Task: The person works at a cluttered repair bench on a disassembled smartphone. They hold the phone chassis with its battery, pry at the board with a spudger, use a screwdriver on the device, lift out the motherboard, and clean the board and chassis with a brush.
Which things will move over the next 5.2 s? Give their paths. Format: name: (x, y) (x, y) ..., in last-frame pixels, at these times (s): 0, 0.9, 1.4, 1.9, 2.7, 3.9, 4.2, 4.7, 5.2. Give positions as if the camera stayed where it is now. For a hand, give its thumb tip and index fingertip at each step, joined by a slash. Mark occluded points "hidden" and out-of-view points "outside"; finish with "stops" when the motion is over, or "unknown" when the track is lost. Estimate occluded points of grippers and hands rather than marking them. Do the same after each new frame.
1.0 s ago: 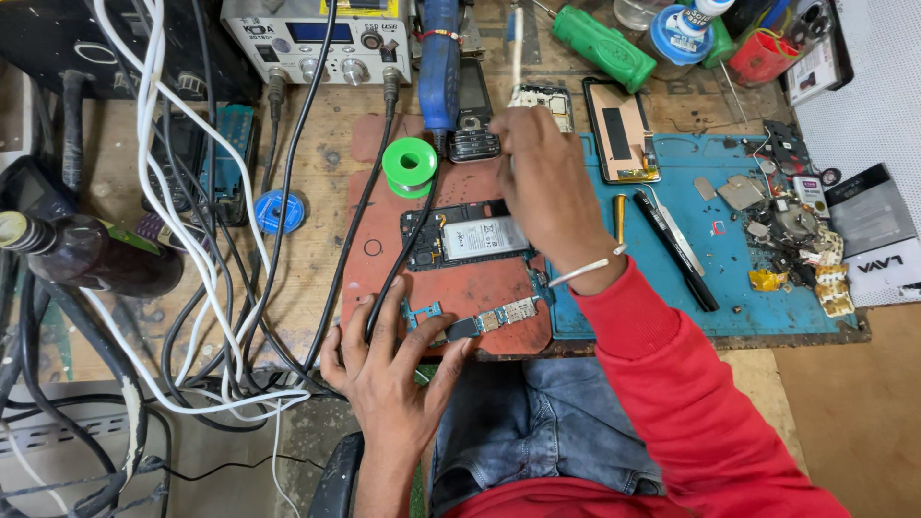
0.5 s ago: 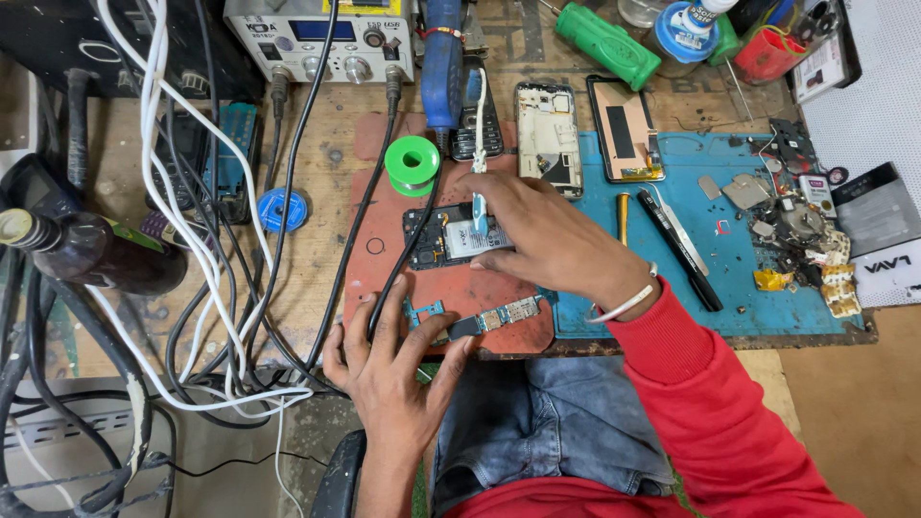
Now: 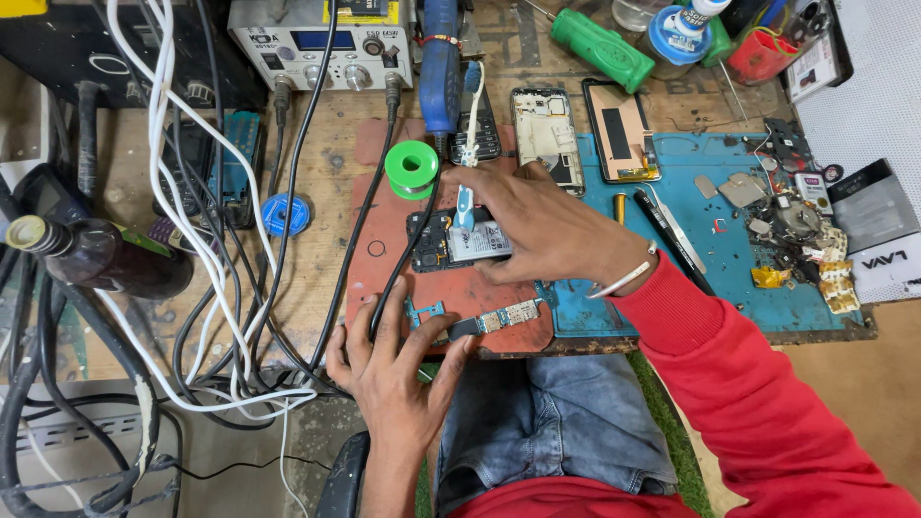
white and blue toothbrush: (469, 148) (502, 137) (578, 57) (578, 103) (544, 296) (505, 340) (508, 335) (520, 320) (530, 305)
black phone chassis with battery: (465, 239) (476, 229) (527, 139) (549, 153) stops
narrow blue phone motherboard: (488, 322) (491, 326) (489, 326) (487, 310) (482, 291) stops
left hand: (470, 343)/(449, 322) (472, 343)/(450, 322) (472, 341)/(435, 298) (478, 340)/(433, 302) (458, 334)/(444, 314) stops
right hand: (486, 272)/(451, 175) (495, 271)/(478, 167) (534, 182)/(547, 74) (556, 208)/(560, 159) (534, 342)/(531, 308) (536, 358)/(527, 327) (526, 336)/(522, 308) (531, 342)/(526, 315) (535, 343)/(530, 312)

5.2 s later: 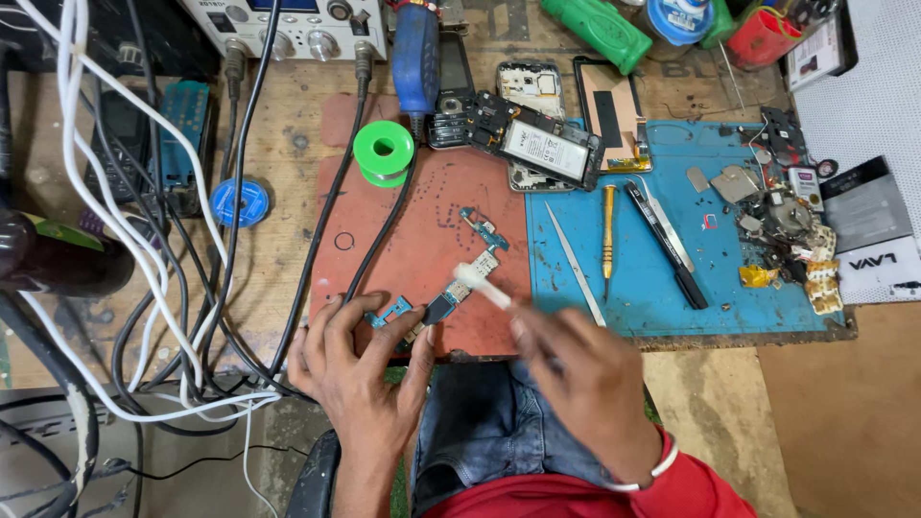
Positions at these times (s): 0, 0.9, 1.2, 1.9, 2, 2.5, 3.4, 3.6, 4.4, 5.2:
white and blue toothbrush: (511, 307) (508, 309) (515, 300) (465, 358) (487, 325) (370, 295) (303, 377) (341, 328) (498, 339) (470, 365)
narrow blue phone motherboard: (459, 289) (455, 291) (458, 287) (458, 287) (461, 286) (478, 286) (478, 286) (478, 286) (460, 299) (469, 292)
left hand: (433, 334)/(418, 318) (411, 358)/(380, 300) (411, 352)/(380, 300) (413, 352)/(381, 303) (415, 354)/(382, 305) (367, 409)/(237, 312) outside/(122, 363) outside/(131, 356) (423, 342)/(398, 298) (414, 346)/(385, 299)
right hand: (516, 346)/(511, 314) (513, 337)/(514, 308) (521, 324)/(522, 298) (491, 360)/(487, 327) (491, 344)/(486, 314) (367, 320)/(368, 304) (316, 378)/(319, 356) (337, 368)/(335, 348) (503, 357)/(505, 328) (494, 376)/(495, 344)

